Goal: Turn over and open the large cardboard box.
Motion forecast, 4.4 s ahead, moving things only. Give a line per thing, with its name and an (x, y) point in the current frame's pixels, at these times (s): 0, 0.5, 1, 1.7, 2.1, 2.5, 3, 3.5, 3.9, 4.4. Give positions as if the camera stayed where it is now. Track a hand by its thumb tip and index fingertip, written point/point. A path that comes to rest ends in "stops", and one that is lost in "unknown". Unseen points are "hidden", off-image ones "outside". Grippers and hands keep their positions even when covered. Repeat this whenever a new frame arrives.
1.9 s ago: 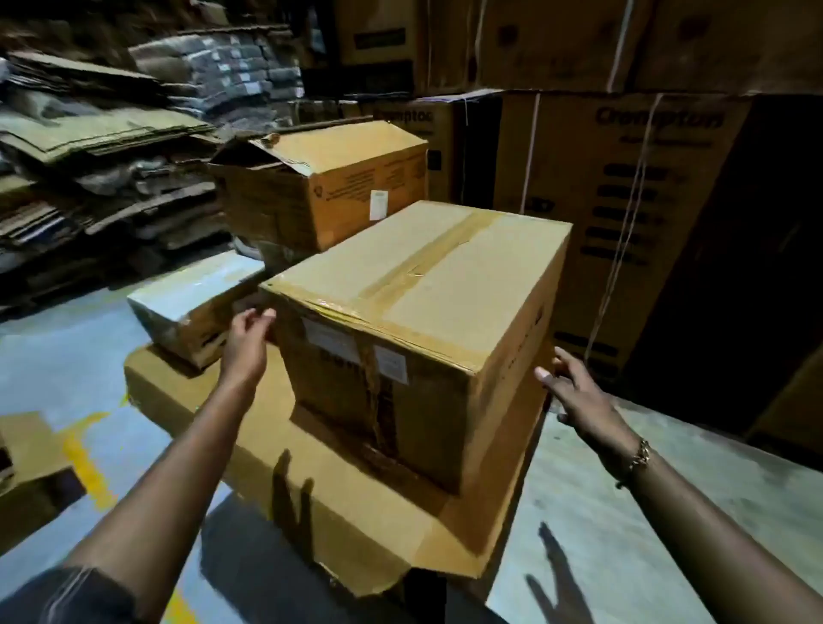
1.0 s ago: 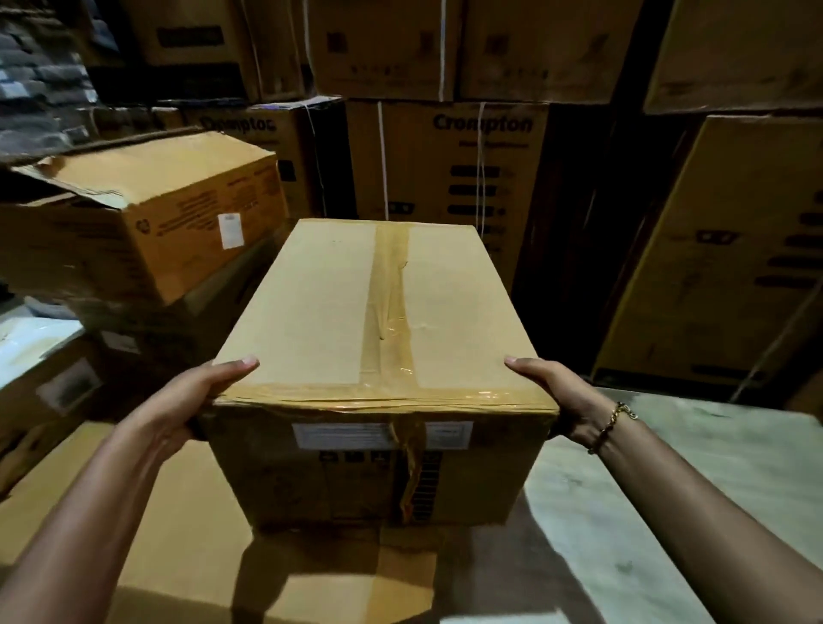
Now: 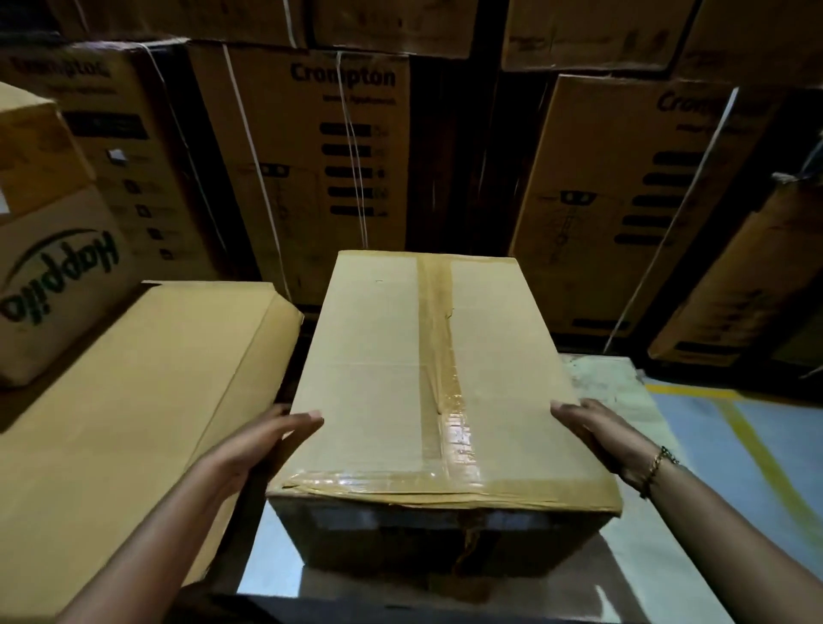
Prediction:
large Portronics cardboard box: (437, 412) (436, 408) (438, 308) (444, 345) (436, 339) (445, 278) (435, 432) (435, 451) (467, 443) (718, 454)
left hand: (324, 417)/(323, 417) (350, 346)/(344, 340) (338, 346)/(304, 304) (231, 224)/(269, 268) (302, 210)/(284, 246) (302, 372)/(287, 307) (240, 440)/(290, 473) (321, 460)/(315, 443) (360, 443)/(357, 423) (599, 453)/(574, 427)
right hand: (543, 407)/(548, 413) (524, 343)/(528, 353) (543, 342)/(568, 327) (620, 207)/(590, 261) (578, 213)/(577, 260) (586, 331)/(589, 314) (603, 540)/(578, 502) (561, 457)/(551, 457) (592, 445)/(586, 425) outside/(820, 438)

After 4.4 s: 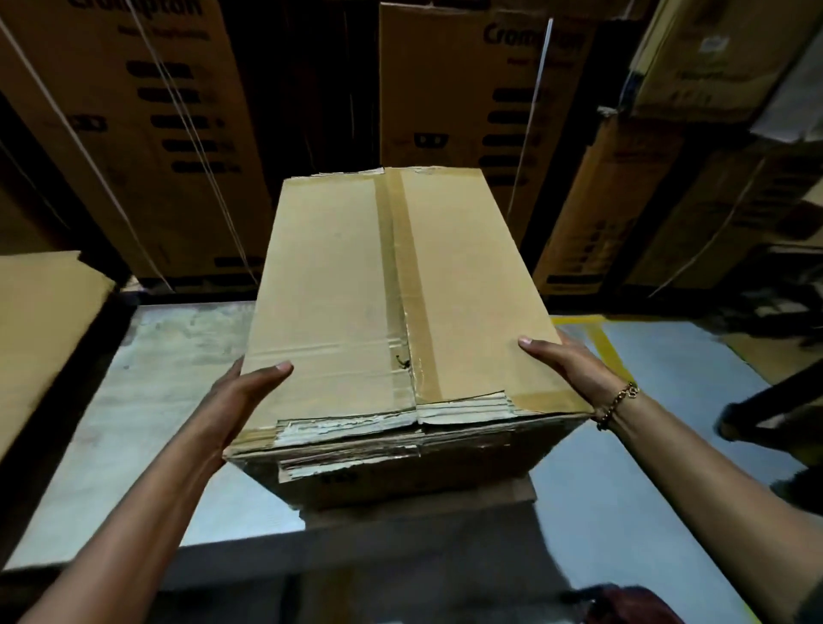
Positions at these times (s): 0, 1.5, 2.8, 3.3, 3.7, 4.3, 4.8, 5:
large Portronics cardboard box: (401, 354) (449, 373) (425, 361) (441, 363) (450, 417) (443, 387) (438, 365) (430, 362)
left hand: (292, 368)/(291, 349) (390, 364)/(355, 332) (157, 391)/(134, 359) (283, 367)/(297, 355) (337, 532)/(342, 458) (359, 520)/(315, 506) (350, 418)/(336, 393) (351, 340)/(332, 306)
right hand: (518, 340)/(517, 331) (553, 273)/(552, 230) (514, 331)/(522, 335) (606, 248)/(574, 281) (625, 481)/(589, 450) (567, 489)/(586, 467) (510, 370)/(512, 366) (453, 332)/(471, 307)

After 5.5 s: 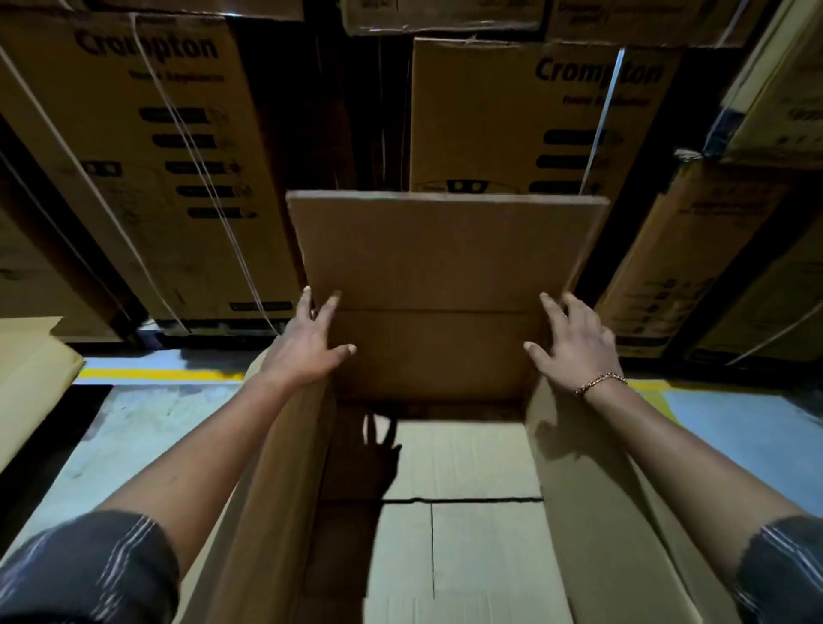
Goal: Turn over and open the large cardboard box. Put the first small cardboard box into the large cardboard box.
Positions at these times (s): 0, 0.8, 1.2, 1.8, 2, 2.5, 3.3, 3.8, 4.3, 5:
large Portronics cardboard box: (444, 450) (438, 473) (439, 466) (458, 604) outside outside hidden hidden hidden hidden
left hand: (354, 348)/(333, 292) (344, 320)/(330, 312) (337, 340)/(305, 305) outside outside outside unknown
right hand: (529, 345)/(548, 306) (529, 324)/(536, 315) (542, 350)/(562, 301) outside outside outside/(648, 615) outside outside outside outside

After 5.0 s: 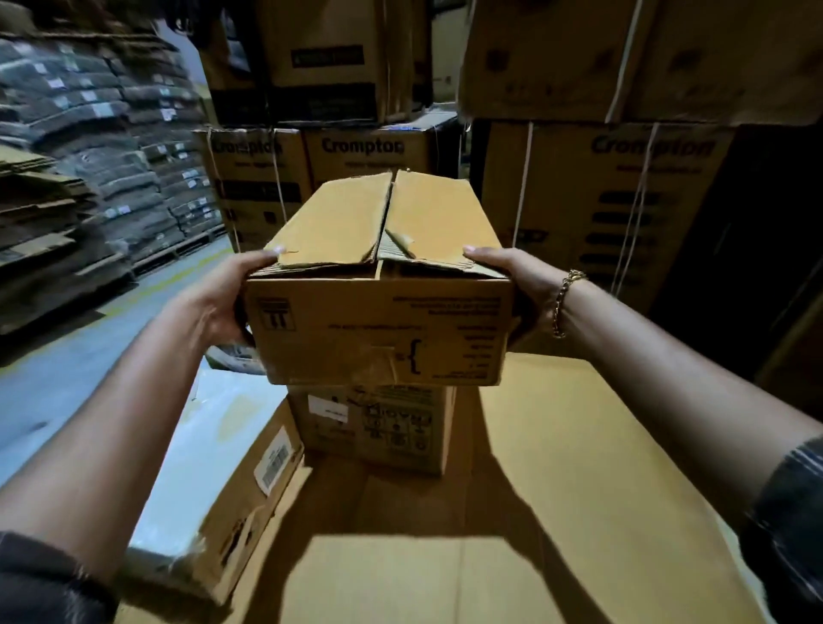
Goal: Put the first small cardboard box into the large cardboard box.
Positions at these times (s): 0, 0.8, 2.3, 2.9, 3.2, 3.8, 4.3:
small orange-brown cardboard box: (382, 283) (755, 312) outside outside outside outside outside
left hand: (289, 256)/(294, 284) outside/(739, 406) outside outside outside outside outside
right hand: (457, 253)/(469, 294) outside unknown

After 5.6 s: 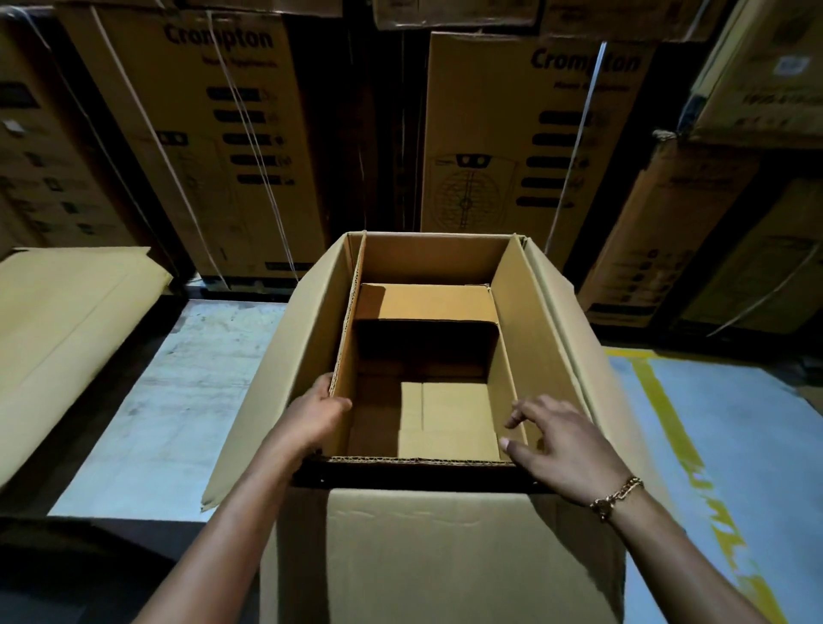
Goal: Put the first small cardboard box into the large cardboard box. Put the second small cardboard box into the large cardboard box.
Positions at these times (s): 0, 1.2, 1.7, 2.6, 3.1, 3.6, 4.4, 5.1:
small orange-brown cardboard box: (435, 367) (424, 367) (429, 345) (434, 348) (433, 347) (440, 357) (302, 333) hidden
left hand: (348, 399)/(334, 372) (356, 288)/(345, 262) (349, 293)/(352, 266) (357, 290)/(351, 273) (344, 362)/(333, 333) (356, 352)/(334, 338) outside outside
right hand: (501, 440)/(508, 429) (451, 327)/(452, 298) (459, 248)/(472, 238) (497, 301)/(511, 281) (537, 380)/(537, 354) (529, 373)/(548, 344) (132, 296)/(153, 272) outside

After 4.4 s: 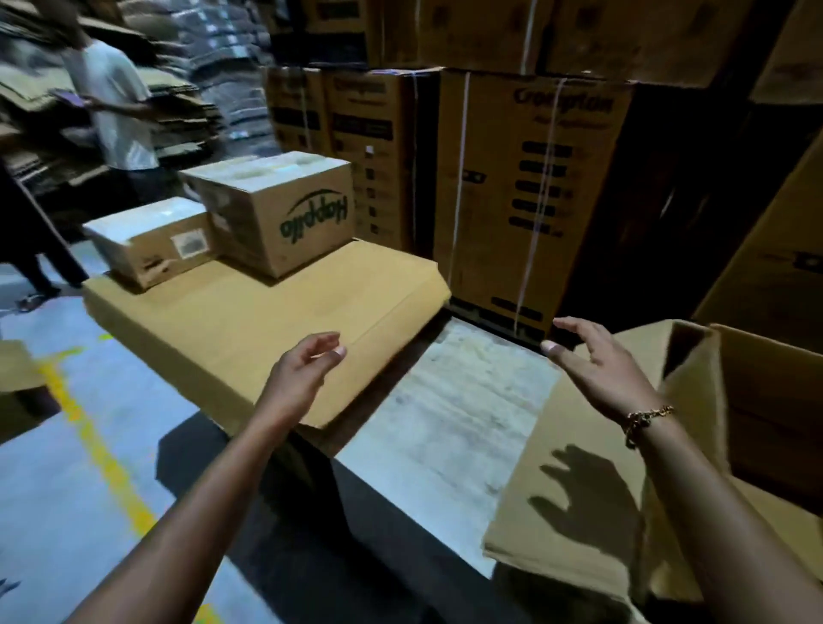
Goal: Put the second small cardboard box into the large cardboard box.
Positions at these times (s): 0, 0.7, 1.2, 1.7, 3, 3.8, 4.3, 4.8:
small Happilo cardboard box: (270, 212) (270, 212) (270, 212) (261, 203) (299, 235) (268, 189) (258, 262) (295, 248)
left hand: (341, 347)/(343, 334) (175, 265)/(181, 260) (180, 204)/(183, 202) (195, 170)/(204, 177) (190, 245)/(208, 228) (163, 165)/(184, 161) (167, 206)/(178, 218) (191, 223)/(217, 215)
right hand: (546, 341)/(553, 320) (302, 252)/(314, 247) (256, 214)/(275, 215) (248, 188)/(271, 193) (274, 269)/(279, 251) (229, 177)/(259, 178) (226, 230)/(250, 255) (219, 250)/(254, 254)

